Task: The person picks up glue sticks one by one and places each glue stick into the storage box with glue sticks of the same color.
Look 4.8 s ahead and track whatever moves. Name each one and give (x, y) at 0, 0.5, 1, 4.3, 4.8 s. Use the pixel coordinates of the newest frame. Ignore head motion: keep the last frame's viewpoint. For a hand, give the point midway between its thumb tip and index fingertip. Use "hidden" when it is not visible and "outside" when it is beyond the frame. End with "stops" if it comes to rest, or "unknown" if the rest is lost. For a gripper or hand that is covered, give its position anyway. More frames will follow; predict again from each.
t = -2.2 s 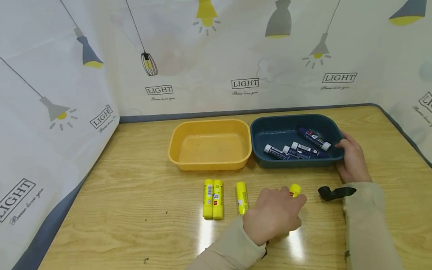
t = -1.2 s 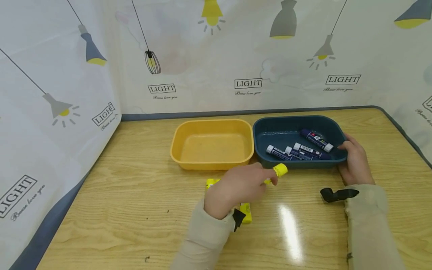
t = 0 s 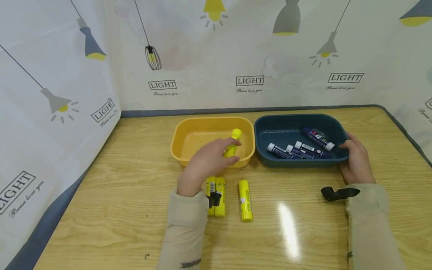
yellow glue stick: (232, 144) (220, 143) (217, 144) (220, 149) (220, 149)
left hand: (239, 151) (229, 148) (225, 147) (224, 149) (226, 144)

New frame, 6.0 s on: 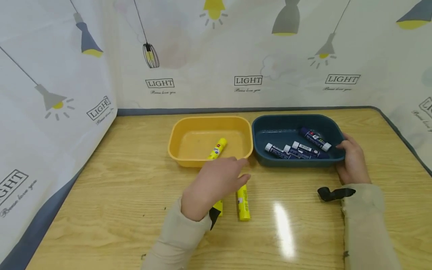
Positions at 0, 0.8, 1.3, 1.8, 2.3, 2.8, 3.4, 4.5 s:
yellow glue stick: (243, 201) (243, 201) (252, 205) (253, 193) (254, 188) (256, 188) (257, 180) (249, 162)
left hand: (247, 173) (250, 194) (252, 200) (256, 199) (257, 194) (259, 195) (258, 187) (249, 171)

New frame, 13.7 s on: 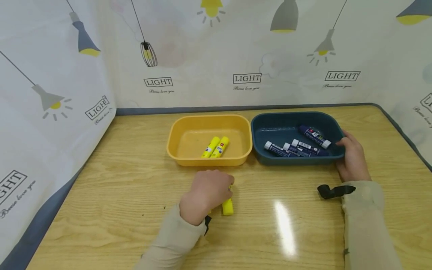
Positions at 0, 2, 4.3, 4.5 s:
yellow glue stick: (227, 200) (234, 169) (197, 140) (197, 142)
left hand: (230, 188) (237, 177) (204, 147) (205, 147)

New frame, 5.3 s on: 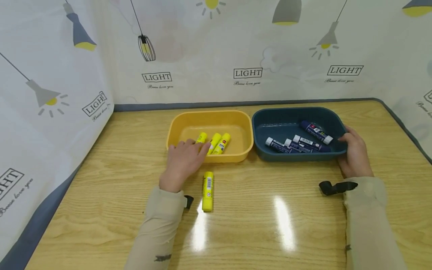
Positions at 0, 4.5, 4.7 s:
yellow glue stick: (208, 191) (224, 182) (226, 181)
left hand: (209, 145) (228, 181) (229, 181)

